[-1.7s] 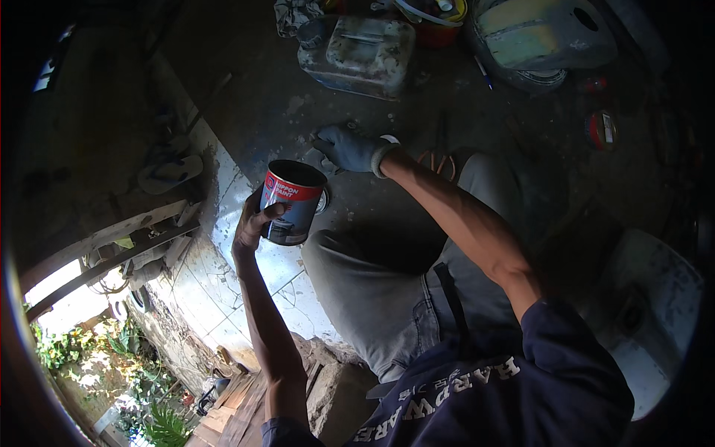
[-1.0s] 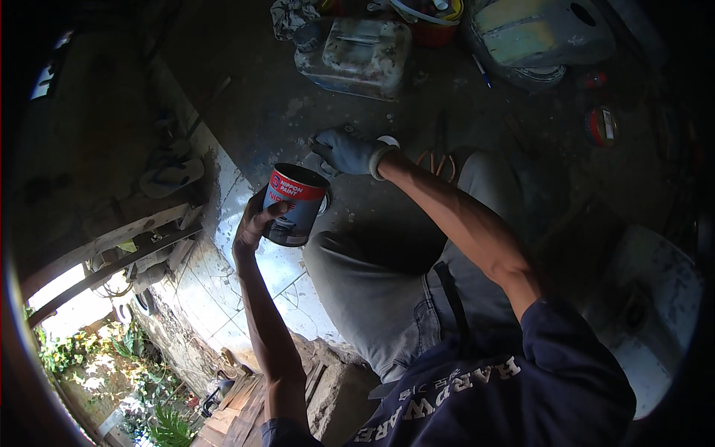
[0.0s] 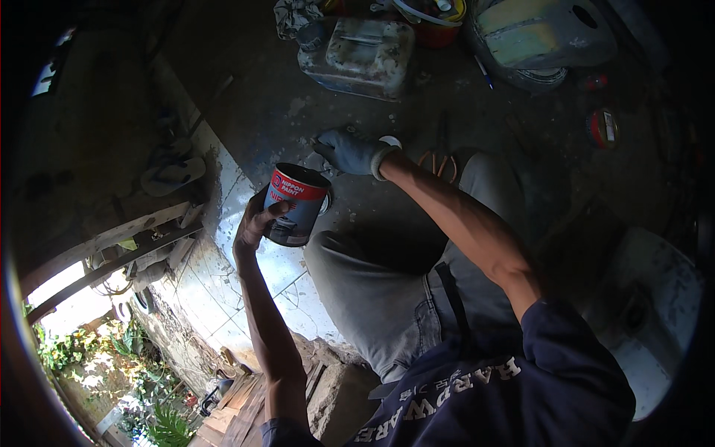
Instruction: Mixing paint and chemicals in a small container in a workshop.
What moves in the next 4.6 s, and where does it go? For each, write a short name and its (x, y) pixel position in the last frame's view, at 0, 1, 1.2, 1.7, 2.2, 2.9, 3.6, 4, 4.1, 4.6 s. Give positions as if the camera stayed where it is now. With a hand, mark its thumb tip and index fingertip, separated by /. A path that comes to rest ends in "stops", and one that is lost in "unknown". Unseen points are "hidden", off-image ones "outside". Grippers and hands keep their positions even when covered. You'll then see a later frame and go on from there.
red and blue Nippon Paint can: (295, 205) (319, 193) (311, 203) (313, 204) (321, 198) (361, 200) (360, 194) stops
wooden stirring stick: hidden (333, 143) (319, 152) (329, 143) stops
left hand: (283, 210)/(287, 187) (321, 218)/(307, 170) (318, 232)/(299, 181) (320, 230)/(301, 183) (335, 226)/(310, 179) (378, 227)/(345, 186) (433, 248)/(419, 234) (561, 238)/(562, 227) (534, 208)/(528, 209) (553, 210)/(547, 216)
right hand: (314, 151)/(322, 155) (338, 139)/(338, 133) (323, 146)/(323, 144) (349, 135)/(346, 131) (403, 194)/(401, 190) (400, 203)/(397, 183) (481, 170)/(472, 157) (557, 280)/(555, 268) (553, 268)/(548, 255) (550, 248)/(547, 238)

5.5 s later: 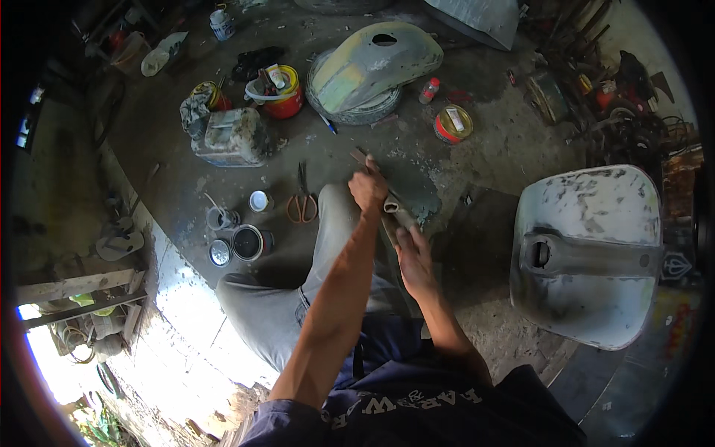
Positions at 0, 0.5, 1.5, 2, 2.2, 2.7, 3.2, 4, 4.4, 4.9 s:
red and blue Nippon Paint can: (251, 242) (251, 242) (251, 242) (251, 242) (251, 242) (261, 243) (254, 250) (243, 263) stops
left hand: (372, 153)/(371, 171) (394, 186)/(393, 203) (425, 194)/(423, 193) (272, 284)/(250, 280) (273, 262)/(238, 256) (279, 241)/(246, 248) (269, 270)/(236, 243) (260, 287)/(230, 253) stops
right hand: (398, 229)/(395, 219) (431, 212)/(426, 208) (428, 209)/(437, 195) (362, 219)/(381, 204) (360, 205)/(371, 197) (298, 207)/(299, 204) (287, 213)/(263, 210) (277, 232)/(252, 240) (289, 223)/(271, 214) (275, 244)/(246, 252)

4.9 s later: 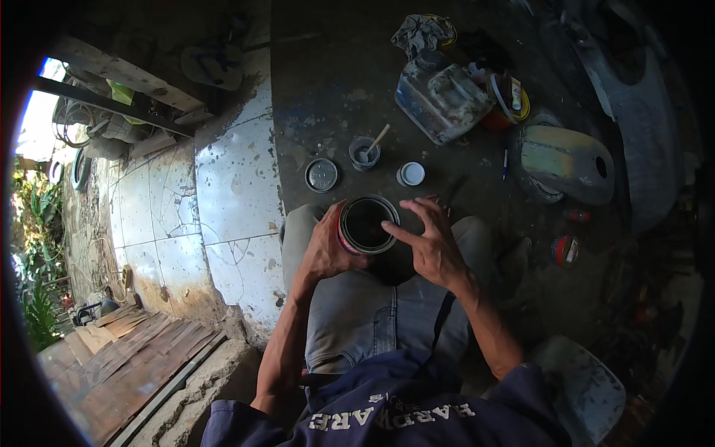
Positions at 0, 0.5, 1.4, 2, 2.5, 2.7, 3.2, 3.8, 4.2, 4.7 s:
red and blue Nippon Paint can: (368, 226) (361, 204) (392, 200) (375, 199) stops
large round paint can lid: (322, 174) (322, 174) (323, 176) (356, 205) (376, 197) (373, 194) (373, 199) (376, 194) stops
left hand: (368, 258)/(357, 203) (371, 232)/(348, 189) (386, 224)/(384, 216) (331, 233)/(342, 231) (358, 205)/(359, 203) (353, 197)/(347, 196) (355, 198)/(353, 189) (288, 217)/(280, 211) (285, 245)/(276, 242) (326, 224)/(310, 211)
right hand: (420, 241)/(389, 225) (452, 228)/(452, 213) (320, 192)/(323, 149) (345, 234)/(382, 179) (367, 223)/(402, 176) (367, 215)/(398, 171) (375, 220)/(396, 179) (328, 180)/(318, 149) (333, 207)/(321, 188) (393, 165)/(402, 154)

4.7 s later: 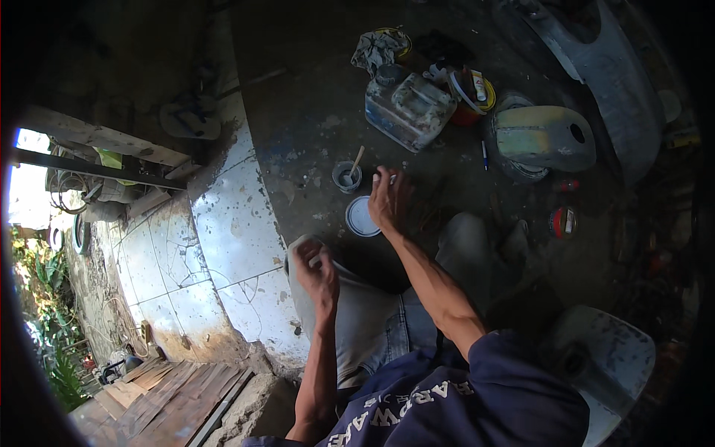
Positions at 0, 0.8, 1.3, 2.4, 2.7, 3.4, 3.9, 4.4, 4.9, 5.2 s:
red and blue Nippon Paint can: (363, 219) (305, 202) (304, 168) stops
large round paint can lid: (362, 216) (305, 195) (303, 164) stops
small metal tin: (392, 179) (390, 200) (391, 204) (384, 210) (372, 213) (326, 196) (328, 184) (329, 179) stops
small white tin lid: (394, 177) (392, 199) (394, 202) (385, 206) (408, 192) (417, 212) stops
left hand: (326, 250)/(309, 240) (327, 207)/(283, 193) (313, 173)/(278, 166) (389, 217)/(379, 197) (381, 223)/(364, 202) (339, 205)/(316, 184) (338, 191)/(314, 172) (336, 189)/(317, 163) (336, 190)/(322, 162) (337, 190)/(324, 161)
right hand: (377, 181)/(384, 169) (388, 214)/(389, 174) (410, 213)/(394, 196) (396, 220)/(381, 210) (421, 197)/(429, 177) (429, 217)/(440, 199) stops

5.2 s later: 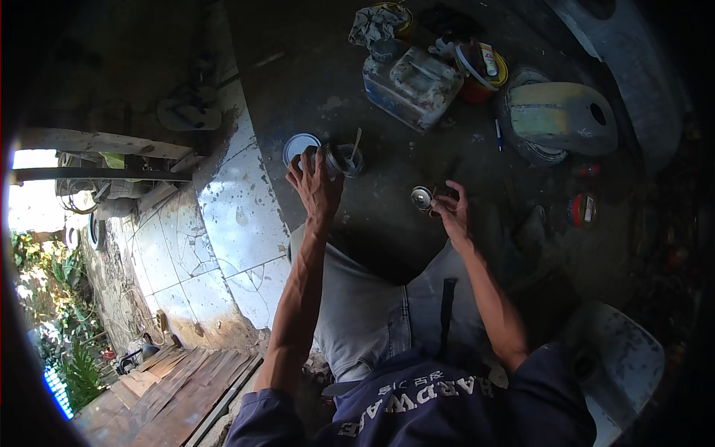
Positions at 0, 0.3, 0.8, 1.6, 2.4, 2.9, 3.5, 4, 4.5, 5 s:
small metal tin: (330, 162) (329, 162) (329, 161) (329, 162) (323, 167) (387, 200) (399, 191) (396, 197) (393, 204) (395, 205)
small white tin lid: (422, 198) (422, 197) (422, 197) (423, 198) (424, 196) (394, 193) (386, 199) (395, 199) (402, 199) (399, 203)
left hand: (338, 175)/(322, 146) (339, 175)/(321, 148) (337, 174)/(322, 146) (337, 175)/(318, 147) (342, 173)/(309, 161) (397, 210)/(368, 187) (401, 195)/(392, 179) (386, 199)/(385, 194) (402, 207)/(388, 190) (399, 213)/(387, 194)
right hand: (433, 203)/(446, 183) (433, 203)/(446, 182) (432, 203)/(446, 182) (432, 203)/(446, 182) (438, 199)/(450, 179) (411, 197)/(412, 174) (402, 209)/(395, 193) (401, 210)/(396, 191) (408, 202)/(422, 171) (405, 208)/(422, 173)

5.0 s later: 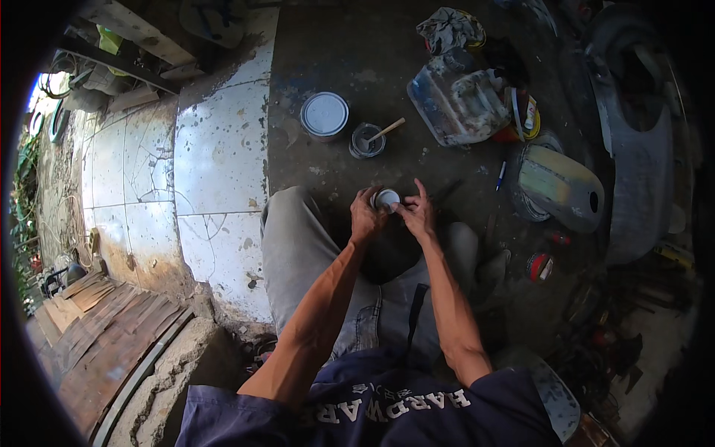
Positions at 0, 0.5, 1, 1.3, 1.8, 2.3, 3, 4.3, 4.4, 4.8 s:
small metal tin: (383, 202) (363, 214) (313, 114) (312, 116) (318, 113) stops
small white tin lid: (388, 201) (367, 211) (316, 110) stops
paint-stained plastic jerrycan: (459, 102) (459, 102) (459, 102) (459, 102) (459, 102) (476, 127) (451, 237) (407, 243) (408, 242) (417, 233)
clear plastic mixing cup: (368, 141) (368, 141) (368, 141) (368, 141) (368, 141) (372, 149) (372, 162) stops
wooden stirring stick: (387, 130) (387, 130) (387, 130) (387, 130) (387, 130) (388, 134) (388, 144) stops
left hand: (385, 211)/(379, 189) (353, 216)/(350, 197) (311, 119)/(305, 106) (310, 120)/(298, 111) (362, 191)/(339, 167) (387, 160)/(346, 141) (415, 252)/(421, 218) (378, 264)/(386, 229) (380, 261)/(387, 228) (391, 236)/(390, 216)
right hand: (390, 208)/(417, 181) (446, 179)/(467, 167) (469, 38)/(467, 28) (464, 40)/(466, 36) (476, 107)/(483, 102) (508, 133)/(507, 115) (474, 248)/(459, 227) (426, 260)/(405, 241) (428, 258)/(408, 239) (436, 247)/(415, 230)

